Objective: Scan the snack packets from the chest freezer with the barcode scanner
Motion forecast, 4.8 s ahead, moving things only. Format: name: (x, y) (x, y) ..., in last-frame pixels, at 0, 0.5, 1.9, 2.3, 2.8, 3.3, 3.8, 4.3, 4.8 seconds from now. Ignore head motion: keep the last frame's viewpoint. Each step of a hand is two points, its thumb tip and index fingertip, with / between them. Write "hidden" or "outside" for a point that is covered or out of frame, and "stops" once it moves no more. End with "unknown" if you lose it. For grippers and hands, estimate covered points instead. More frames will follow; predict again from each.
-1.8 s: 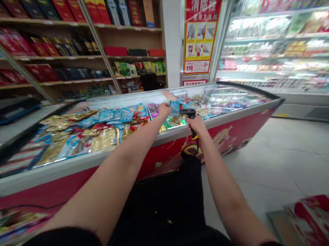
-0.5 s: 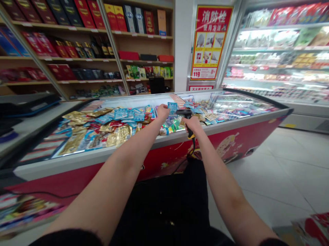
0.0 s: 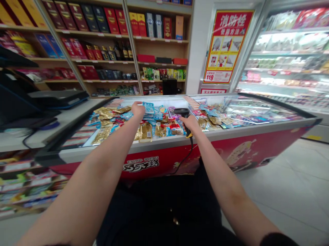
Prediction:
black barcode scanner: (183, 113) (183, 113) (216, 120) (213, 118) (212, 119) (210, 117) (209, 116) (201, 117) (187, 114)
blue snack packet: (149, 108) (142, 112) hidden hidden hidden hidden hidden hidden hidden
gold snack packet: hidden hidden hidden (200, 110) (199, 110) (196, 109) (196, 109) (187, 111) (153, 110)
left hand: (143, 109)/(142, 104) (137, 113)/(134, 112) unknown
right hand: (180, 119)/(182, 122) (179, 120)/(181, 123) (211, 125)/(213, 127) (209, 125)/(212, 126) (208, 124)/(211, 126) (207, 124)/(209, 124) (206, 123)/(207, 125) (198, 123)/(200, 124) (183, 121)/(186, 124)

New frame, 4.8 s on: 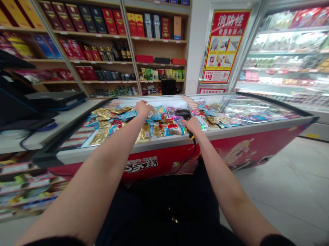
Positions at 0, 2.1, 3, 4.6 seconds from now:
black barcode scanner: (185, 114) hidden (226, 111) (199, 114)
blue snack packet: hidden (204, 119) (211, 121) hidden

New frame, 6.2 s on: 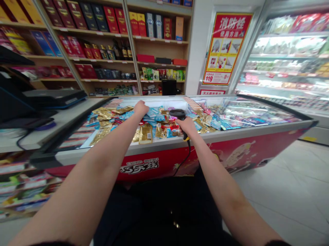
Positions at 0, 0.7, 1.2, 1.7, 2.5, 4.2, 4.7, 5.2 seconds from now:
black barcode scanner: (179, 114) (190, 118) (210, 121) (213, 118) (210, 116) (187, 115) (214, 118) (217, 121)
blue snack packet: hidden hidden (194, 125) (197, 114) (195, 112) (149, 112) hidden hidden
left hand: (150, 110)/(147, 104) (170, 113)/(166, 110) (192, 132)/(190, 124) (194, 118)/(193, 115) (193, 118)/(191, 114) (148, 109)/(144, 107) (195, 121)/(187, 120) (203, 120)/(196, 115)
right hand: (175, 121)/(178, 124) (186, 124)/(188, 126) (206, 126)/(207, 128) (208, 122)/(209, 126) (204, 121)/(205, 125) (182, 120)/(184, 123) (207, 121)/(209, 123) (211, 124)/(212, 126)

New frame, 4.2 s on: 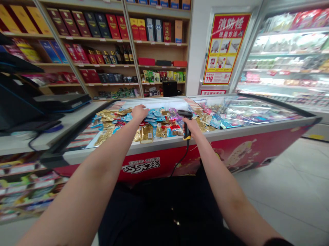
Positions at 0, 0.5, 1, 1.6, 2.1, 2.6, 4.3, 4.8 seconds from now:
black barcode scanner: (186, 115) (213, 117) (216, 120) (209, 117) (207, 117) (204, 117) (203, 117) (193, 114)
gold snack packet: hidden (201, 123) (203, 119) (196, 114) (196, 113) (192, 113) (191, 112) (183, 111)
left hand: (149, 110)/(145, 108) (195, 121)/(187, 120) (202, 119)/(196, 114) (193, 113)/(190, 110) (193, 113)/(189, 110) (190, 112)/(186, 110) (188, 113)/(184, 110) (183, 112)/(180, 109)
right hand: (182, 119)/(183, 122) (206, 120)/(208, 122) (210, 123)/(211, 125) (204, 121)/(206, 123) (203, 123)/(205, 127) (199, 123)/(203, 127) (198, 122)/(201, 127) (189, 119)/(192, 123)

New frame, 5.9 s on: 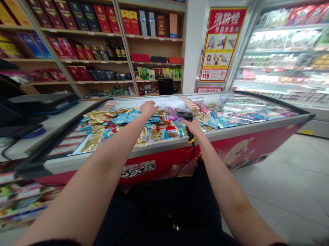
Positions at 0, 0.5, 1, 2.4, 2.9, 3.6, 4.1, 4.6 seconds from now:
black barcode scanner: (186, 116) (209, 120) (211, 120) (194, 115) (175, 114) (187, 117) (214, 120) (217, 123)
blue snack packet: hidden (190, 114) hidden (178, 108) (141, 110) hidden hidden hidden
left hand: (159, 109)/(155, 106) (190, 112)/(185, 111) unknown
right hand: (181, 121)/(185, 124) (204, 123)/(207, 127) (206, 124)/(207, 127) (189, 120)/(192, 123) (172, 120)/(174, 123) (182, 123)/(185, 125) (208, 125)/(210, 128) (212, 127)/(213, 130)

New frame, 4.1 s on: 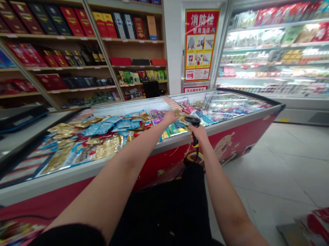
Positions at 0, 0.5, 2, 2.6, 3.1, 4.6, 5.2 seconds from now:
black barcode scanner: (193, 121) (197, 123) (181, 119) (153, 119) (147, 123) (186, 119) (182, 118)
gold snack packet: (180, 118) (185, 117) (172, 111) (128, 113) (116, 120) hidden hidden
left hand: (179, 118)/(177, 119) (186, 123)/(180, 117) (167, 114)/(165, 112) (122, 115)/(120, 111) (112, 121)/(108, 119) (172, 120)/(170, 117) (167, 120)/(164, 116)
right hand: (189, 126)/(190, 129) (193, 128)/(194, 130) (178, 125)/(180, 128) (150, 126)/(152, 127) (145, 130)/(147, 132) (182, 122)/(183, 127) (178, 122)/(180, 127)

